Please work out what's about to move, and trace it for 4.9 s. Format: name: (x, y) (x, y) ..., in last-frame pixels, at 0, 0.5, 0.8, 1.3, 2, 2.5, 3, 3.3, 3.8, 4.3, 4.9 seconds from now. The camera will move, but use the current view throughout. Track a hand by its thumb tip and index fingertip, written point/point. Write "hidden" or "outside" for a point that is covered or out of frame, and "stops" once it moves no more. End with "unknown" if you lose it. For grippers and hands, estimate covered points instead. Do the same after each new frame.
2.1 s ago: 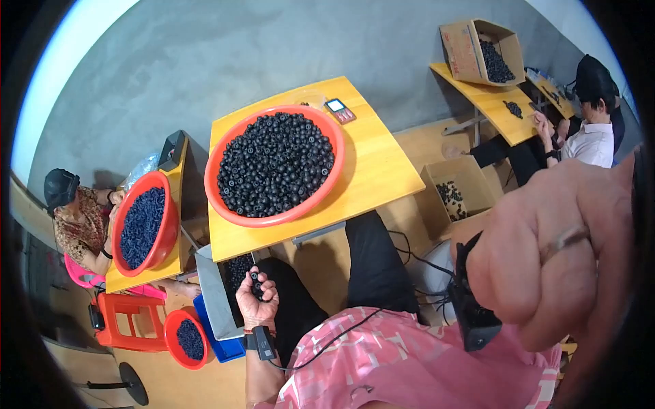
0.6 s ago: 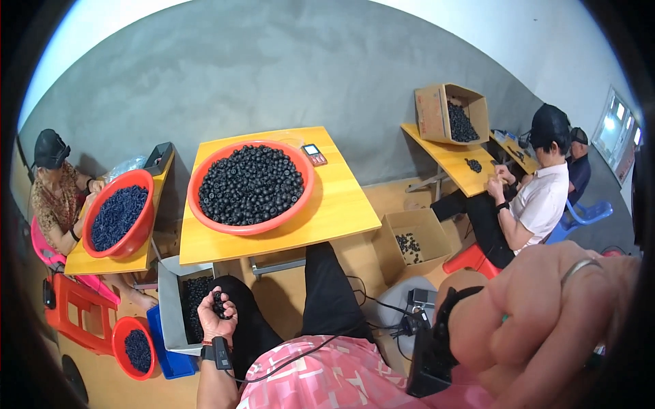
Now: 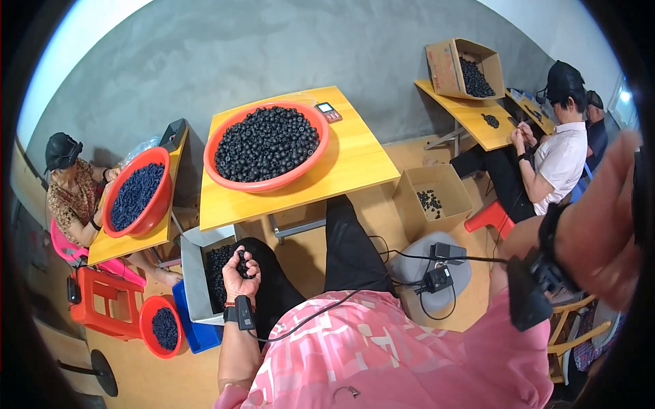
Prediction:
handful of black plastic beads: (243, 266) (240, 261) (242, 264) (243, 262) (246, 261) (249, 262) (247, 260) (269, 263) (268, 267) (257, 264) (259, 266)
small knife with teal handle: hidden hidden hidden hidden hidden hidden hidden (344, 208) (275, 247) (271, 237) (271, 242)
left hand: (236, 251)/(239, 248) (234, 249)/(238, 246) (235, 250)/(239, 247) (235, 248)/(238, 245) (238, 247)/(243, 244) (240, 249)/(245, 242) (239, 246)/(244, 239) (261, 244)/(265, 245) (260, 248)/(263, 248) (245, 246)/(257, 245) (255, 248)/(260, 248)
right hand: (625, 275)/(611, 302) (613, 248)/(607, 264) (614, 233)/(609, 243) (622, 180)/(616, 177) (494, 58)/(478, 48) (468, 52)/(446, 38) (489, 61)/(467, 46) (325, 208)/(324, 211) (268, 252)/(265, 243) (261, 243)/(260, 238) (265, 249)/(260, 243)

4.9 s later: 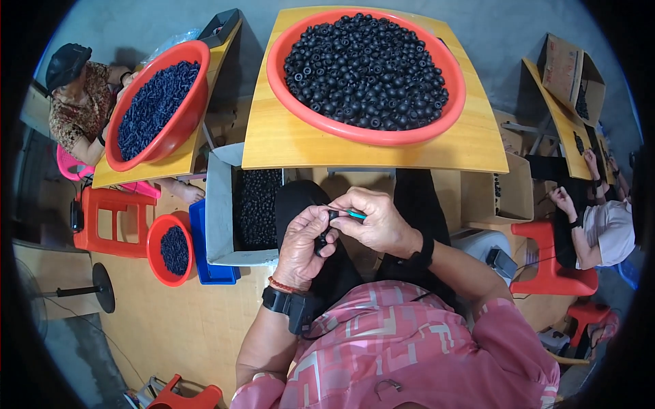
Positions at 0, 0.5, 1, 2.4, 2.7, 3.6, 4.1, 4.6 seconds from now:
small knife with teal handle: (350, 214) (336, 217) (330, 215) (346, 198) (350, 203) (348, 198) stops
right hand: (339, 222)/(334, 210) (347, 220)/(340, 210) (343, 222)/(336, 208) (333, 206)/(334, 209) (338, 208)/(339, 212) (339, 205)/(338, 207) stops

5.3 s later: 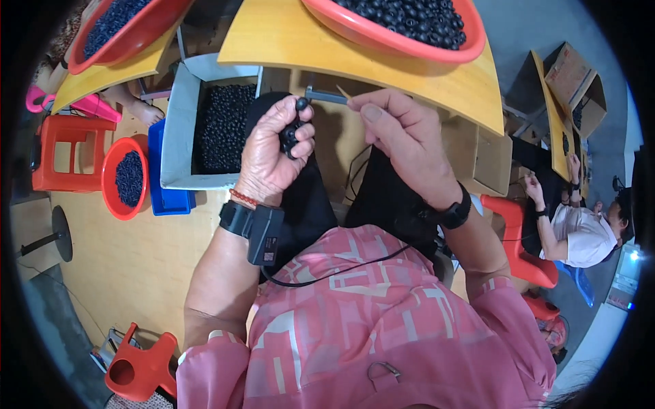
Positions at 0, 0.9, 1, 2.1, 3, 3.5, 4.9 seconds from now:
handful of black plastic beads: (291, 135) (288, 135) (288, 136) (292, 141) (264, 129) (238, 133) (299, 150)
small knife with teal handle: (348, 97) (330, 116) (329, 117) (332, 114) (311, 83) (331, 113) (344, 101)
left hand: (290, 103)/(299, 99) (287, 111)/(296, 96) (286, 112)/(295, 97) (290, 117)/(299, 107) (256, 103)/(260, 101) (221, 113)/(229, 100) (300, 113)/(314, 114)
right hand: (366, 113)/(353, 111) (341, 124)/(340, 123) (339, 124)/(338, 122) (330, 121)/(333, 111) (298, 93)/(295, 103) (317, 120)/(319, 125) (329, 116)/(329, 123)

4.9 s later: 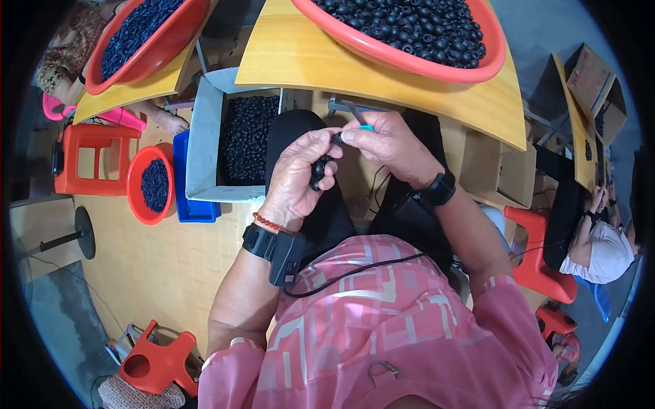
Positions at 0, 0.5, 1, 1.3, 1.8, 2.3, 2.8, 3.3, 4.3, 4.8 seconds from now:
small knife with teal handle: (362, 122) (364, 124) (340, 141) (336, 147) (338, 145) (366, 134) (350, 158) (360, 148) (342, 149) (337, 148)
left hand: (319, 134)/(333, 134) (324, 140)/(331, 131) (318, 139)/(326, 131) (318, 143)/(322, 134) (319, 144)/(323, 135) (326, 146)/(332, 143) (326, 145)/(326, 143) (326, 145)/(329, 143) (316, 139)/(322, 137) (315, 140)/(321, 136)
right hand: (347, 138)/(348, 143) (347, 135)/(347, 145) (350, 148)/(345, 140) (346, 154)/(343, 141) (348, 156)/(345, 142) (374, 145)/(367, 135) (349, 163)/(344, 145) (348, 156)/(348, 137) (351, 156)/(346, 145) (347, 157)/(344, 143)

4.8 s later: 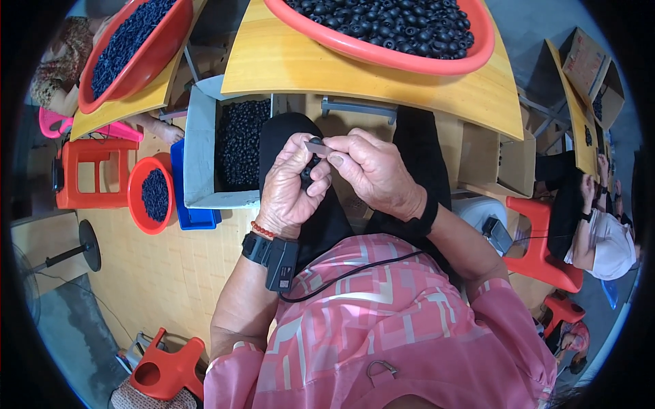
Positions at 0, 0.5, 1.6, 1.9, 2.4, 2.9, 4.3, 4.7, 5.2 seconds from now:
handful of black plastic beads: (307, 173) (308, 173) (307, 176) (305, 170) (306, 173) (306, 174) (284, 158) (293, 159) (318, 175)
small knife with teal handle: (324, 150) (322, 148) (325, 162) (346, 135) (317, 150) (323, 147) (309, 172) (324, 159) (352, 144)
left hand: (302, 144)/(308, 139) (301, 144)/(305, 138) (300, 141)/(304, 141) (293, 138)/(305, 141) (298, 139)/(309, 140) (301, 140)/(309, 144) (256, 140)/(280, 132) (276, 134)/(293, 131) (316, 146)/(332, 142)
right hand: (335, 159)/(331, 145) (334, 157)/(329, 145) (321, 170)/(330, 157) (331, 142)/(334, 135) (333, 156)/(327, 142) (340, 151)/(332, 139) (307, 175)/(297, 159) (311, 172)/(302, 156) (336, 157)/(332, 142)

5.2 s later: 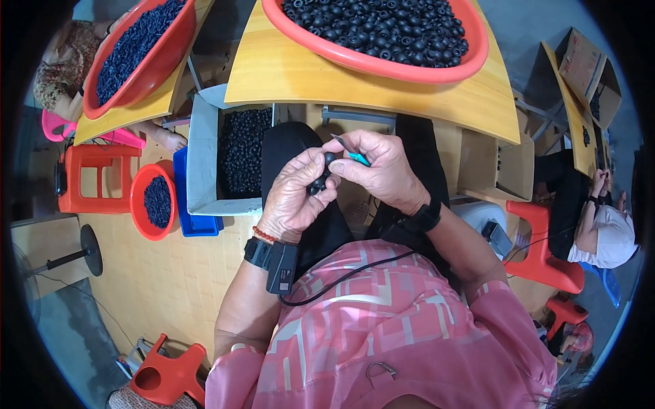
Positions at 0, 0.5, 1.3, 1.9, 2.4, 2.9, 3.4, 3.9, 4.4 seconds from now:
handful of black plastic beads: (318, 182) (319, 182) (313, 182) (312, 183) (312, 182) (311, 179) (311, 181) (308, 181) (279, 167)
small knife with teal handle: (351, 152) (351, 143) (332, 164) (344, 139) (347, 157) (358, 157) (330, 164) (328, 163) (340, 143)
left hand: (316, 154)/(331, 150) (317, 157)/(320, 161) (311, 159)/(318, 152) (311, 161)/(318, 159) (311, 157)/(316, 154) (309, 155)/(316, 151) (308, 159)/(315, 154) (308, 159)/(314, 155) (268, 144)/(276, 141)
right hand: (335, 165)/(332, 150) (338, 157)/(334, 155) (343, 170)/(339, 156) (352, 157)/(346, 143) (334, 167)/(332, 152) (342, 165)/(343, 155) (343, 173)/(336, 157) (343, 174)/(335, 156) (347, 154)/(342, 146)

